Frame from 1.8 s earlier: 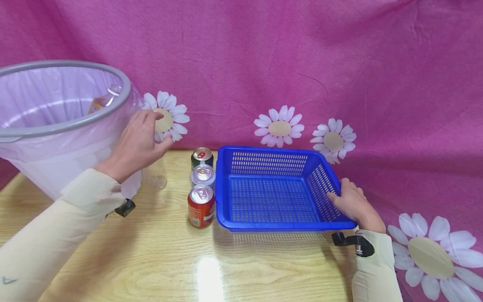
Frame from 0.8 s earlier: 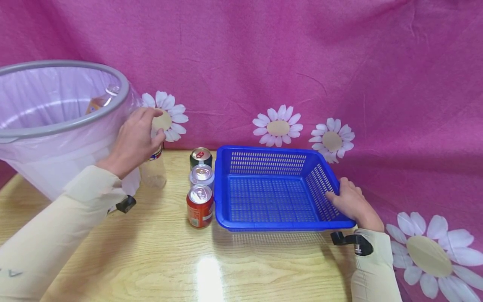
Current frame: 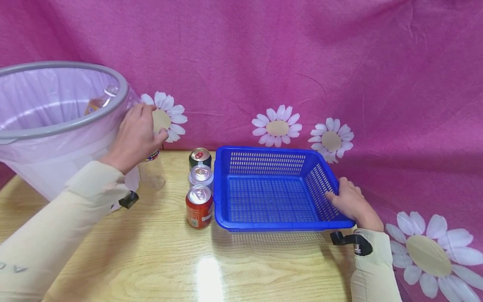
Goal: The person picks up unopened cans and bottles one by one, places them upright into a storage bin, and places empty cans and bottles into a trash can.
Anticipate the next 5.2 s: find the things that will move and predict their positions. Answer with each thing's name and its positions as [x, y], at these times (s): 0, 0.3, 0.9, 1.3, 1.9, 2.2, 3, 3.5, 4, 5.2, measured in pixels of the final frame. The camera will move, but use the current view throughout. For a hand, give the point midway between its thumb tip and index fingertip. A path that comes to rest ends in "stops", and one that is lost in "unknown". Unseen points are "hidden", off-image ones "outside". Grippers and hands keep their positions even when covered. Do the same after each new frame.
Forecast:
clear plastic bottle with blue neck ring: [152, 163] [152, 163] [152, 163] [152, 163] [152, 163] [152, 163] [157, 154] [161, 154] [161, 153] [153, 153]
left hand: [166, 120] [166, 121] [165, 116] [164, 117] [161, 123] [161, 126] [164, 135] [168, 139] [171, 141] [163, 140]

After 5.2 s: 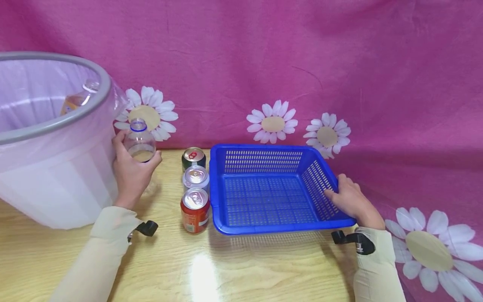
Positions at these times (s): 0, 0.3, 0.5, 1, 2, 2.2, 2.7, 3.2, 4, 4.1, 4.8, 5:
clear plastic bottle with blue neck ring: [143, 155] [143, 156] [143, 156] [144, 157] [152, 153] [149, 152] [151, 144] [154, 140] [171, 123] [173, 122] [172, 108] [170, 97]
left hand: [153, 140] [153, 141] [154, 141] [156, 140] [165, 140] [165, 139] [169, 135] [177, 133] [200, 117] [203, 117] [204, 107] [205, 96]

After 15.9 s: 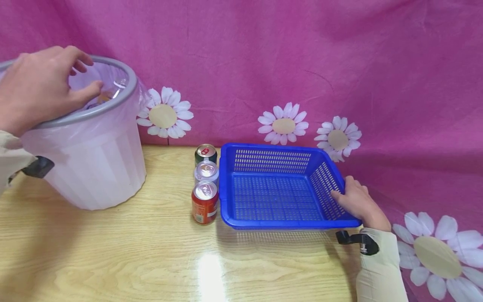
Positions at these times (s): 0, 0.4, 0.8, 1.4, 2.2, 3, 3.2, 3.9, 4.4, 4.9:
left hand: [103, 79] [104, 77] [116, 82] [139, 97] [165, 130] [188, 158] [194, 165] [207, 181] [213, 186] [218, 191]

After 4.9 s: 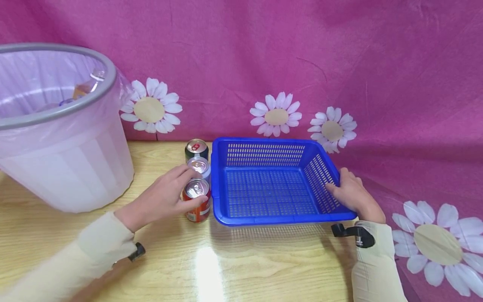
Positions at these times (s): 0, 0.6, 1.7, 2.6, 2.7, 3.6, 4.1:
left hand: [209, 186] [211, 188] [215, 196] stops

